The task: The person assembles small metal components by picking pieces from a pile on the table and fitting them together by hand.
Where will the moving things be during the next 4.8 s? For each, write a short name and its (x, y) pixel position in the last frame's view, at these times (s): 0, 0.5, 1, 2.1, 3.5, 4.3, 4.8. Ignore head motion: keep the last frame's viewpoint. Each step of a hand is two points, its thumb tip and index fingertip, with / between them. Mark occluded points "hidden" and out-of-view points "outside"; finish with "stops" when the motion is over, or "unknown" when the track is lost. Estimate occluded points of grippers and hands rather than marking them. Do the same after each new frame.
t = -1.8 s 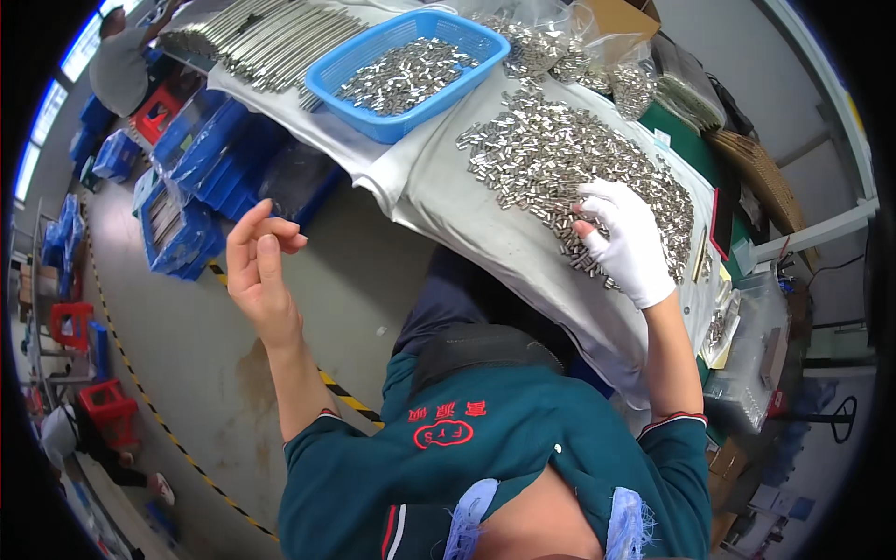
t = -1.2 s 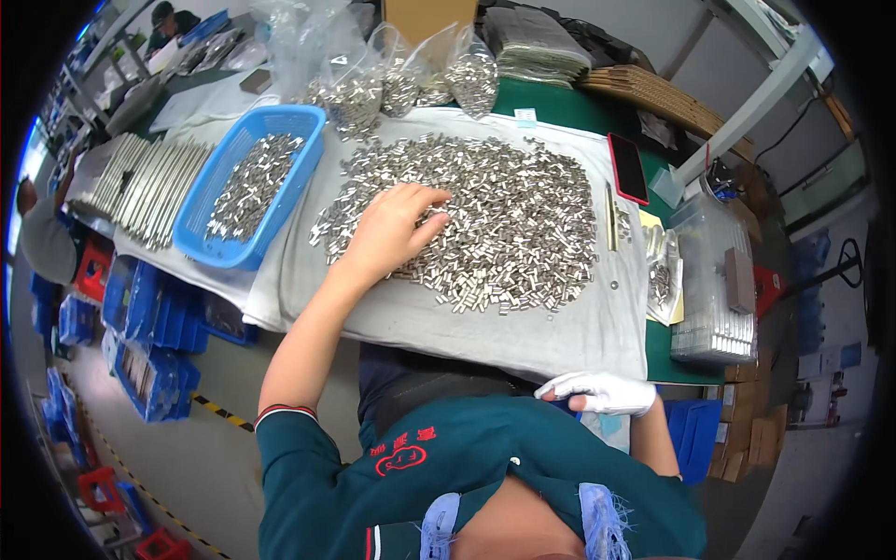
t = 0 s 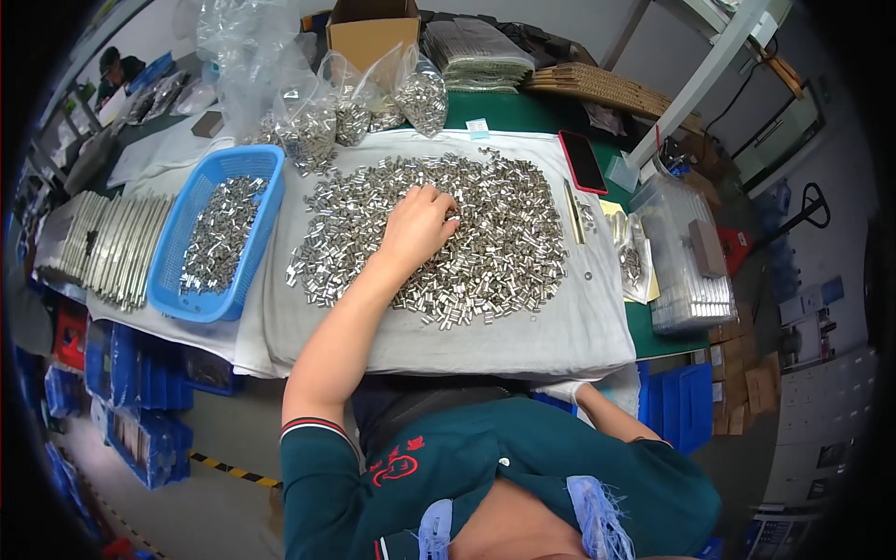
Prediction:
left hand: (454, 223)/(451, 208) (448, 214)/(445, 207) (488, 225)/(488, 223) (490, 237)/(496, 226) (484, 230)/(491, 229) (484, 234)/(483, 224) (458, 222)/(455, 203)
right hand: (526, 384)/(525, 372) (571, 306)/(556, 293) (495, 228)/(483, 232) (506, 224)/(495, 239) (491, 239)/(496, 242) (497, 233)/(488, 235) (513, 218)/(498, 231)

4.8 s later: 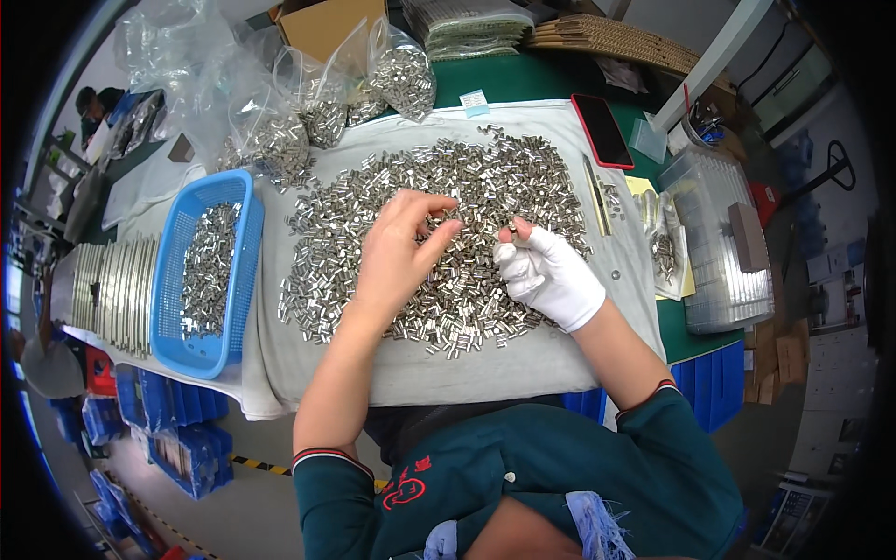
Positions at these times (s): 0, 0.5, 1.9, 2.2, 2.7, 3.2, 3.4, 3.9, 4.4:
small silver metal link: (512, 228) (510, 231) (493, 240) stops
small silver metal piece: hidden hidden (473, 228) (471, 222) (479, 231) (488, 241) (489, 242) hidden hidden
left hand: (453, 232)/(446, 209) (446, 235)/(443, 226) (463, 227)/(476, 218) (463, 224)/(476, 212) (469, 232)/(484, 224) (482, 241)/(495, 238) (482, 240)/(497, 238) (480, 240)/(499, 244) (484, 242)/(488, 235)
right hand: (518, 220)/(501, 238) (521, 224)/(501, 226) (494, 245)/(496, 249) stops

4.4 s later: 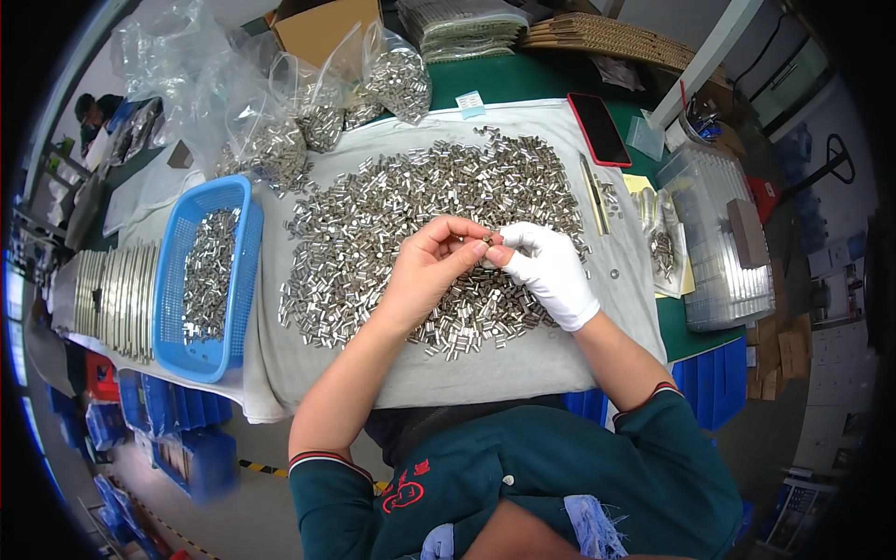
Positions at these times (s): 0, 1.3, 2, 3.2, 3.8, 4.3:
left hand: (483, 243)/(488, 236) (472, 243)/(471, 231) (466, 233)/(476, 223) (478, 245)/(482, 233) (480, 246)/(484, 230) (489, 260)/(489, 235)
right hand: (490, 250)/(493, 246) (503, 234)/(490, 241) (504, 231)/(492, 244) (495, 242)/(497, 239) (495, 245)/(492, 238) (504, 236)/(495, 256)

